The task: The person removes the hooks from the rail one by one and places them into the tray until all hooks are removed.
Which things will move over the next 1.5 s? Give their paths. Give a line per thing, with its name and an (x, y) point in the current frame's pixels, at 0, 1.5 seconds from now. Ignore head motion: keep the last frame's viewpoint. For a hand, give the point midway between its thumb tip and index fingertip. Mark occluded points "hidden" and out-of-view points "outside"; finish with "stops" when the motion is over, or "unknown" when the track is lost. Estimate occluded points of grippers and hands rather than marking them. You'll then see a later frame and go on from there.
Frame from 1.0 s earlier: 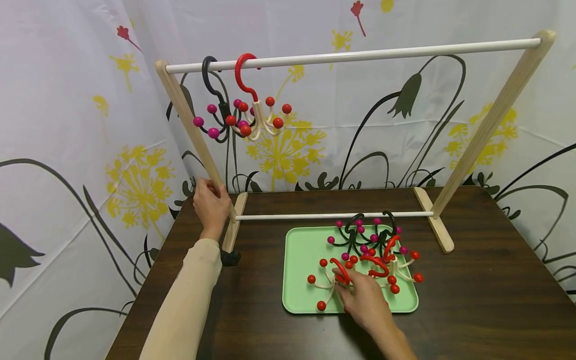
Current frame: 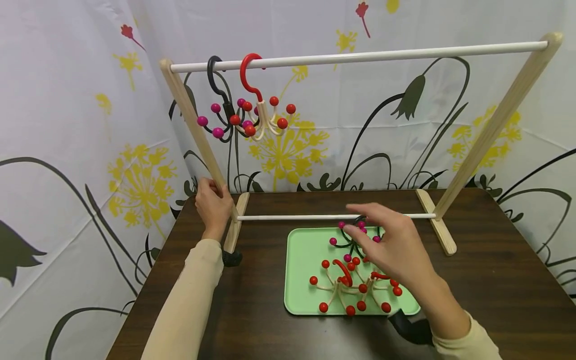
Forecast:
red and cream hook with red balls: (261, 107) (331, 105)
right hand: (334, 219) (315, 105)

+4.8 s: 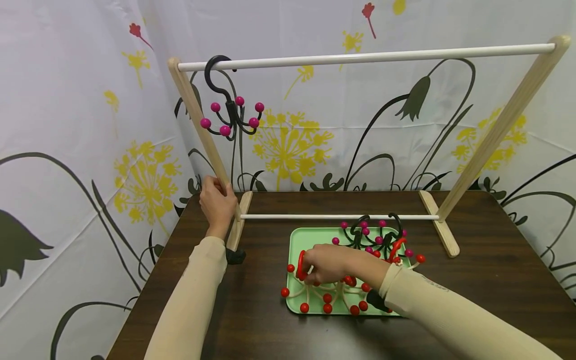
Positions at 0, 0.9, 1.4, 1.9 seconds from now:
right hand: (296, 281) (298, 238) (257, 140) (242, 132)

